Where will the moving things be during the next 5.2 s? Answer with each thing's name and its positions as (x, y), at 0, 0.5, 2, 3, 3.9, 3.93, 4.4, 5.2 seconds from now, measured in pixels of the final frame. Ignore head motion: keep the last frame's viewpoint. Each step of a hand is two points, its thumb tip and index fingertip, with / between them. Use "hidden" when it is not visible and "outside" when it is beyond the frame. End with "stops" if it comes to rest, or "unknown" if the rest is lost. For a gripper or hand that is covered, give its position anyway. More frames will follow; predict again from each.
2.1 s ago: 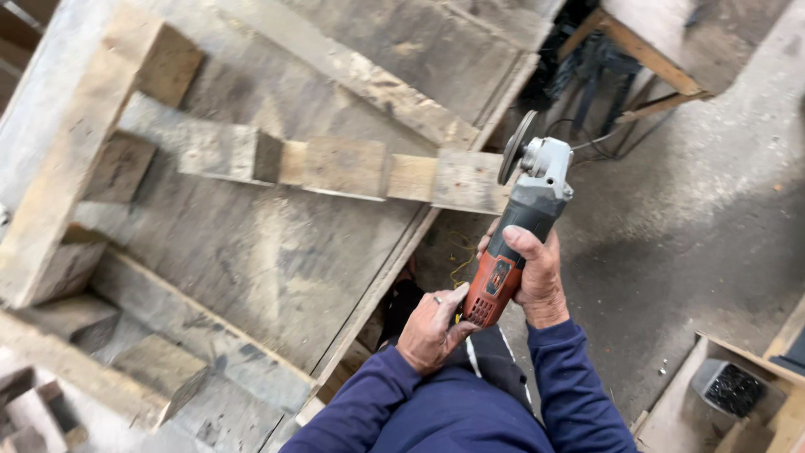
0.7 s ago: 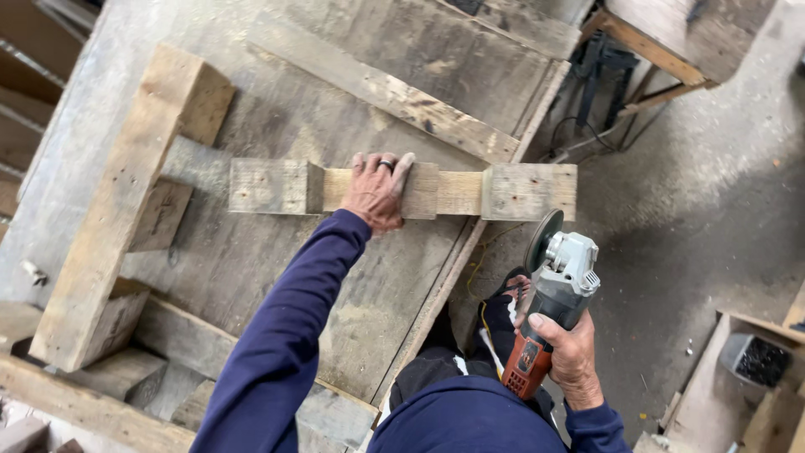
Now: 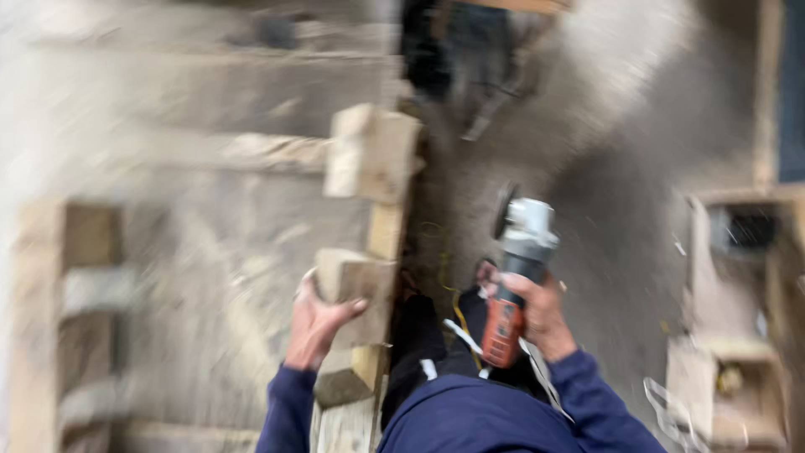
orange and grey angle grinder: (518, 274) (585, 362) (542, 339) (627, 387) (403, 435) (400, 436) (352, 418) (315, 375)
pale three-block pallet runner: (358, 292) (433, 345) (637, 285) (578, 443) hidden hidden hidden hidden
three-block pallet runner stamped Abbott: (60, 342) (60, 342) (60, 342) (60, 342) (60, 342) (60, 342) (60, 342) outside
left hand: (362, 304)/(329, 269) (457, 362)/(406, 318) (617, 280)/(653, 290) (633, 382)/(644, 361) outside/(443, 438) outside/(440, 441) (265, 430)/(251, 433) (168, 410)/(127, 417)
right hand: (509, 278)/(503, 264) (582, 358)/(567, 351) (544, 344)/(535, 321) (648, 397)/(634, 380) (428, 452)/(405, 429) outside/(401, 429) (361, 449)/(353, 411) (309, 393)/(302, 356)

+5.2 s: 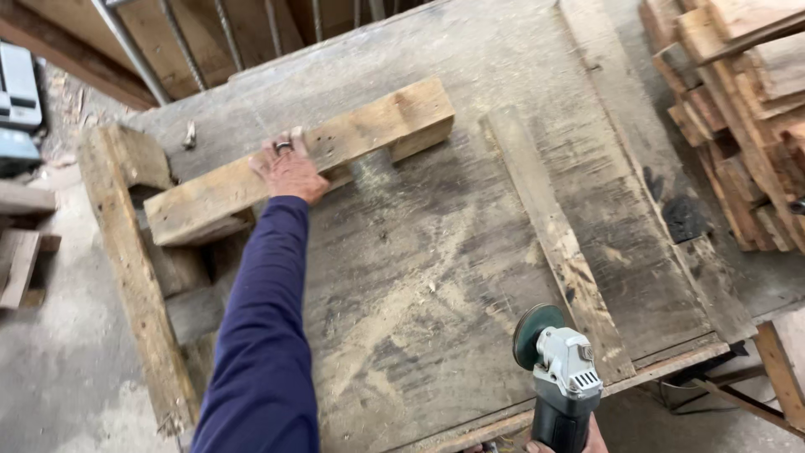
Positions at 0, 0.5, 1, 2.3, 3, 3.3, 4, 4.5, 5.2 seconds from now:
orange and grey angle grinder: (563, 400) (603, 424) (626, 447) (683, 416) (680, 443) (705, 441) (683, 392) (512, 447) (415, 414)
three-block pallet runner stamped Abbott: (304, 161) (337, 180) (426, 284) (426, 333) (443, 324) (437, 329) (456, 329) stops
left hand: (322, 182)/(294, 131) (352, 195)/(335, 145) (422, 259)/(403, 243) (444, 362)/(404, 309) (539, 276)/(503, 209) (539, 289)/(505, 222) (611, 398)/(597, 384) outside/(541, 446) outside
right hand: (529, 404)/(556, 356) outside/(595, 407) outside/(608, 437) outside/(670, 414) outside/(662, 443) outside/(688, 436) (683, 442)/(667, 377) outside/(514, 428) outside/(431, 413)

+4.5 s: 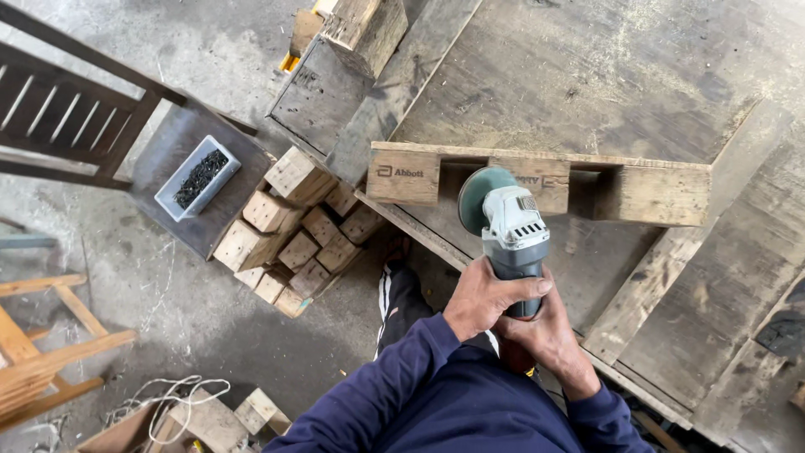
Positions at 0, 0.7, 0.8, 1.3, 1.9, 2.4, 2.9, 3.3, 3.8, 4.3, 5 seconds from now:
orange and grey angle grinder: (516, 258) (468, 180) (463, 183) (449, 203) (407, 204) (398, 198) (395, 196) (394, 197) (396, 200) (393, 221) (406, 199)
left hand: (545, 286)/(541, 271) (421, 273)/(429, 214) (417, 273)/(428, 218) (415, 247)/(409, 201) (421, 199)/(426, 200) (411, 193)/(418, 193) (410, 190)/(416, 191) (408, 190)/(415, 192) (409, 199)/(417, 201) (411, 218)/(416, 216) (418, 195)/(425, 198)
right hand: (497, 316)/(519, 260) (438, 212)/(470, 201) (435, 211)/(465, 203) (420, 233)/(459, 205) (394, 245)/(438, 203) (384, 237)/(428, 197) (382, 232)/(422, 192) (381, 235)/(421, 194) (387, 243)/(424, 198) (384, 262)/(416, 211) (395, 241)/(433, 194)

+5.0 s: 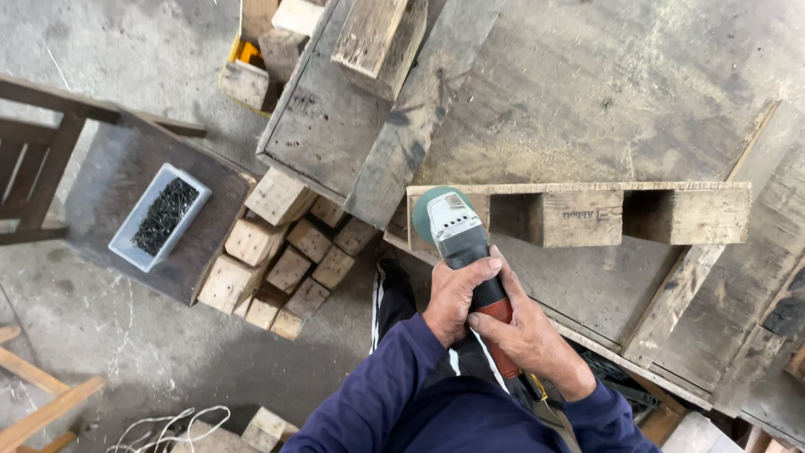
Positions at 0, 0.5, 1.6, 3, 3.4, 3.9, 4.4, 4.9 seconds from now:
orange and grey angle grinder: (470, 264) (511, 251) (507, 245) (497, 303) (504, 292) (506, 289) (506, 293) (502, 281)
left hand: (490, 264)/(491, 260) (535, 252)/(533, 245) (533, 247)/(534, 245) (527, 305)/(521, 297) (531, 309)/(525, 300) (534, 304)/(528, 296) (533, 297)/(530, 287) (530, 284)/(526, 276)
right hand: (474, 321)/(496, 252) (513, 307)/(539, 236) (510, 303)/(536, 231) (503, 362)/(515, 290) (518, 339)/(532, 272) (517, 336)/(529, 270) (508, 346)/(531, 279) (503, 337)/(528, 266)

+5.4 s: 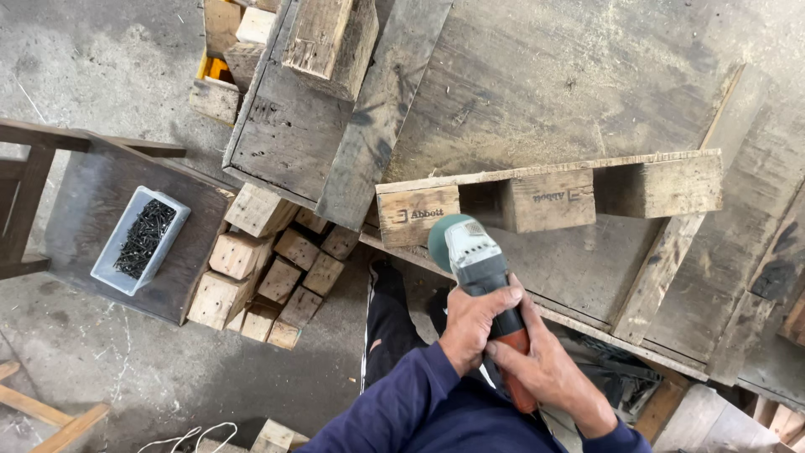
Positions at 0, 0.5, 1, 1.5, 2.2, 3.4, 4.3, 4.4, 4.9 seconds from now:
orange and grey angle grinder: (488, 289) (468, 264) (461, 276) (450, 270) (439, 312) (437, 317) (487, 307) (494, 307) (448, 298)
left hand: (515, 287)/(511, 277) (492, 266)/(490, 261) (487, 277)/(485, 271) (469, 266)/(468, 257) (462, 307)/(460, 297) (456, 314)/(453, 302) (514, 312)/(512, 304) (519, 313)/(517, 303) (469, 302)/(471, 295)
right hand: (489, 341)/(513, 274) (477, 320)/(495, 254) (466, 335)/(485, 262) (450, 324)/(466, 249) (451, 367)/(457, 286) (451, 373)/(454, 293) (494, 362)/(511, 289) (499, 360)/(519, 289) (454, 360)/(475, 284)

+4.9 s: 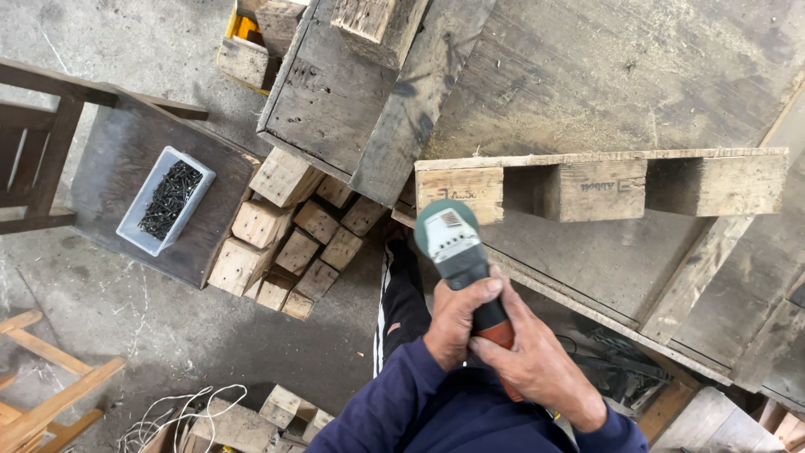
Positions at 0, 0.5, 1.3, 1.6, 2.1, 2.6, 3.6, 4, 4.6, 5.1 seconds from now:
orange and grey angle grinder: (469, 279) (503, 272) (462, 260) (490, 264) (493, 270) (488, 285) (505, 265) (499, 253) (511, 230) (581, 214)
left hand: (492, 284)/(494, 277) (528, 273)/(528, 268) (485, 260)/(486, 253) (515, 266)/(514, 262) (518, 273)/(520, 266) (515, 282)/(511, 272) (534, 264)/(529, 257) (527, 254)/(523, 248) (537, 232)/(537, 228) (611, 217)/(605, 214)
right hand: (474, 343)/(498, 266) (501, 328)/(530, 253) (469, 321)/(483, 243) (494, 324)/(514, 244) (495, 328)/(522, 261) (491, 342)/(514, 266) (506, 319)/(528, 248) (501, 308)/(526, 239) (511, 289)/(541, 213) (579, 271)/(608, 197)

